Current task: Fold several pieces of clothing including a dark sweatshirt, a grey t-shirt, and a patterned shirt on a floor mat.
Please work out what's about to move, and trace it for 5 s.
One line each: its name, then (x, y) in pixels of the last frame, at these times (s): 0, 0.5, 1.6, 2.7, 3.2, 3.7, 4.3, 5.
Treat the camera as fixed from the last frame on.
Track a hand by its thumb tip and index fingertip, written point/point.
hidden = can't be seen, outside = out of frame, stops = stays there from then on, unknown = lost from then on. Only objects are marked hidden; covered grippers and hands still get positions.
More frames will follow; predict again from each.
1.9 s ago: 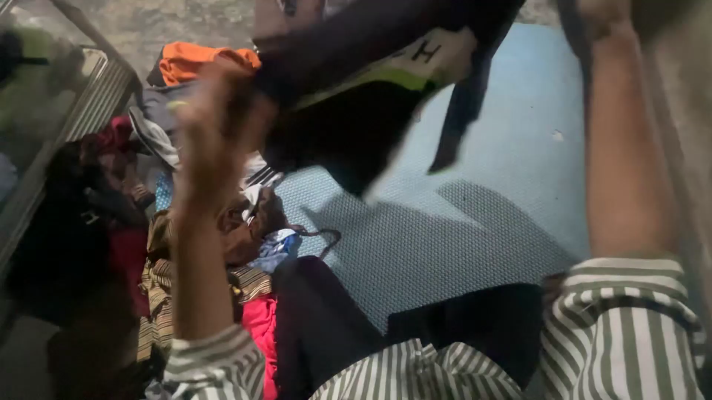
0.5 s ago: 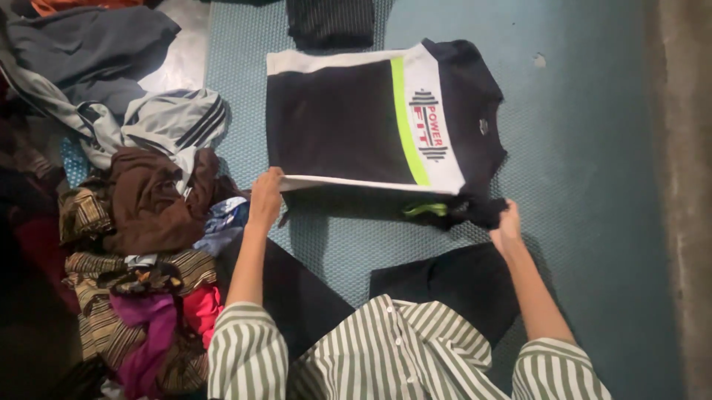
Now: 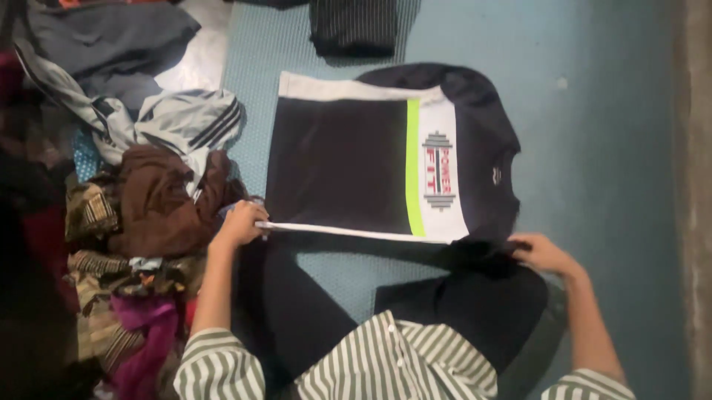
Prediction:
black long-sleeve shirt with white and lime panels: (392, 164) (392, 138) (384, 155) (387, 153) (381, 155) (377, 161) (379, 159) (395, 168)
left hand: (265, 225)/(269, 219) (277, 161)/(265, 169) (396, 221)/(387, 192) (329, 155)/(311, 128) (298, 161)/(306, 158) (291, 163)/(284, 149) (269, 144)/(254, 126) (288, 126)/(286, 122)
right hand: (513, 244)/(507, 236) (486, 180)/(498, 178) (433, 205)/(436, 208) (471, 210)/(476, 201) (483, 214)/(484, 208) (486, 216)/(499, 202) (482, 159)/(492, 151) (511, 150)/(512, 145)

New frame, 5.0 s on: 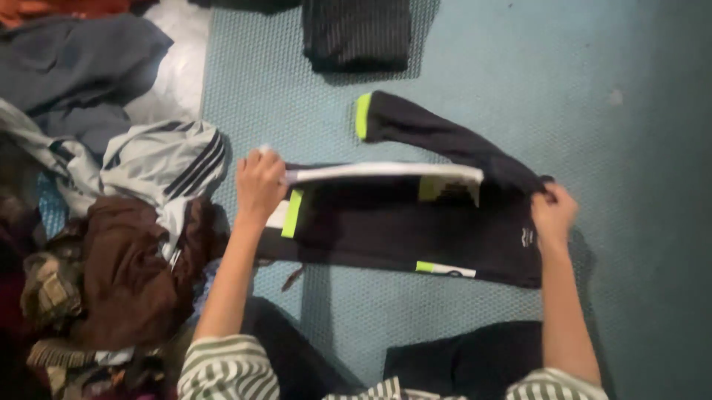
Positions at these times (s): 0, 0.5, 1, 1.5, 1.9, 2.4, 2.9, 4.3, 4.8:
black long-sleeve shirt with white and lime panels: (403, 217) (394, 214) (389, 214) (390, 219) (384, 213) (378, 220) (390, 219) (387, 197) (387, 203)
left hand: (282, 173)/(281, 170) (254, 182)/(255, 179) (253, 161)/(242, 162) (256, 164)/(244, 163) (252, 163)/(229, 154) (261, 165)/(242, 149) (358, 201)/(357, 188) (309, 223)/(296, 204) (289, 192)/(279, 191)
right hand: (532, 193)/(533, 187) (495, 204)/(498, 189) (509, 193)/(510, 187) (517, 198)/(518, 194) (511, 196)/(514, 192) (502, 181)/(506, 174) (409, 201)/(407, 199) (486, 190)/(489, 189) (494, 190)/(497, 183)

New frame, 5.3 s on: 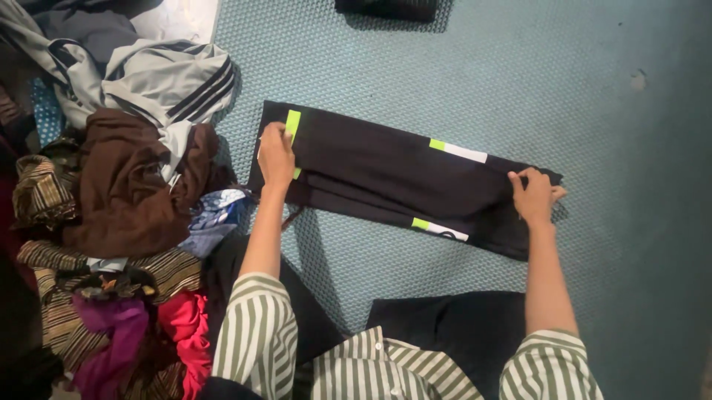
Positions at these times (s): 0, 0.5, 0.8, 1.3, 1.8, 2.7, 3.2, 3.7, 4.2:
black long-sleeve shirt with white and lime panels: (403, 176) (395, 178) (395, 178) (411, 174) (456, 184) (429, 192) (425, 193) (418, 178) (422, 151)
left hand: (289, 132)/(282, 126) (277, 122)/(269, 104) (322, 146)/(311, 117) (304, 143)/(270, 136) (401, 184)/(386, 155) (396, 304)/(398, 302) (342, 236)/(365, 231) (371, 161)/(374, 160) (387, 132)/(378, 122)
right hand: (510, 172)/(521, 174) (525, 168)/(535, 169) (532, 171)/(540, 171) (450, 184)/(464, 163) (450, 167)/(436, 157) (429, 213)/(429, 190) (407, 294)/(403, 270) (476, 181)/(459, 177) (459, 166)/(466, 162)

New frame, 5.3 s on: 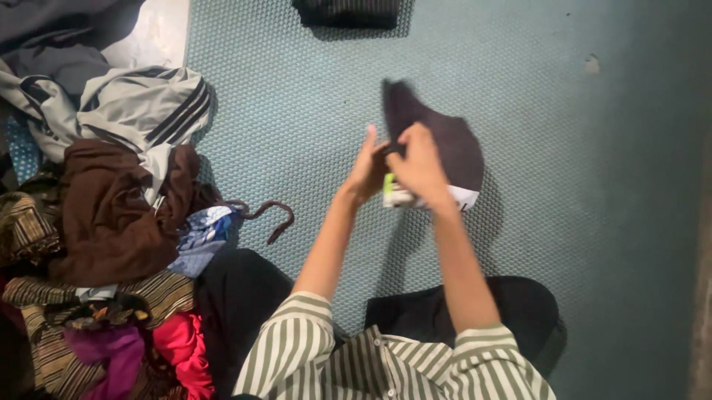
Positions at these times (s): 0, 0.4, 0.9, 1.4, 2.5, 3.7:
black long-sleeve shirt with white and lime panels: (434, 150) (399, 164) (397, 162) (399, 169) (444, 92) (447, 107)
light grey shirt with dark sleeve stripes: (133, 109) (133, 109) (133, 109) (133, 109) hidden (209, 121)
left hand: (370, 129)/(397, 141) (363, 152)/(349, 147) (352, 164)/(343, 171) (347, 176)/(336, 174) (355, 130)/(350, 115) (324, 137)/(328, 115)
right hand: (393, 155)/(404, 141) (440, 160)/(447, 154) (452, 168)/(453, 175) (447, 178)/(449, 181) (474, 145)/(486, 126) (463, 125)/(471, 127)

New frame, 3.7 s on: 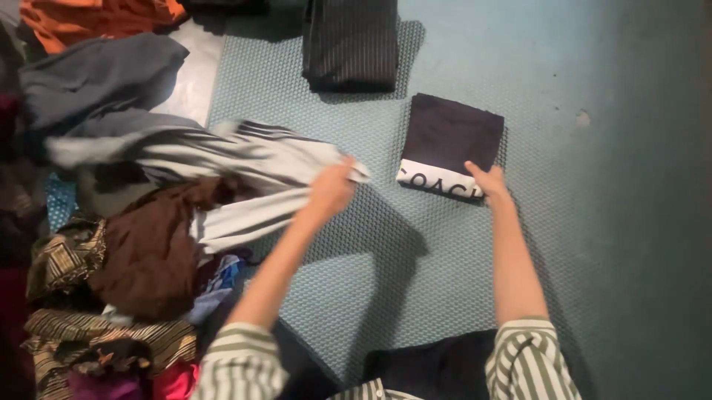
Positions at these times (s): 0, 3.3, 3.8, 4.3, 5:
black long-sleeve shirt with white and lime panels: (452, 148) (577, 259) stops
light grey shirt with dark sleeve stripes: (245, 167) (542, 312) (431, 252) (258, 189) (392, 199)
left hand: (344, 178)/(347, 158) (383, 243)/(389, 226) (271, 231)/(276, 221) (249, 335)/(246, 293) (307, 248)/(307, 233)

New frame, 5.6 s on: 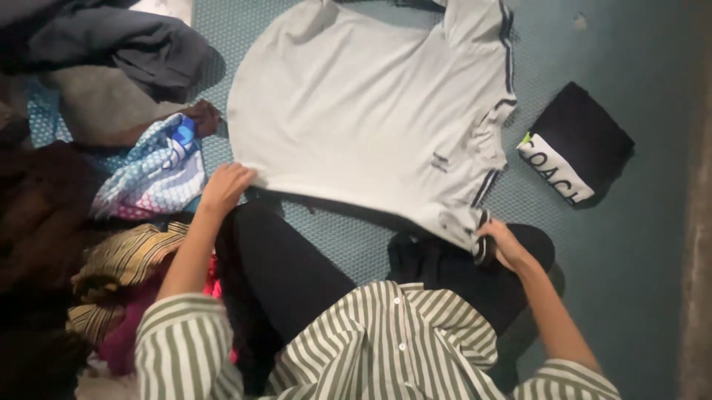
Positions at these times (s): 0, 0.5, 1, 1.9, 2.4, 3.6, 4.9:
light grey shirt with dark sleeve stripes: (376, 111) (385, 131) (378, 102) (372, 109) (370, 128) (356, 123) (366, 134)
left hand: (243, 182)/(253, 173) (248, 153)/(252, 150) (261, 123)/(248, 125) (250, 146)/(238, 150) (335, 150)/(333, 130) (282, 143)/(275, 135) (328, 145)/(317, 149)
right hand: (478, 230)/(471, 222) (536, 198)/(524, 184) (511, 153)/(515, 155) (503, 168)/(511, 167) (462, 145)/(471, 124) (456, 190)/(453, 176) (411, 143)/(412, 130)

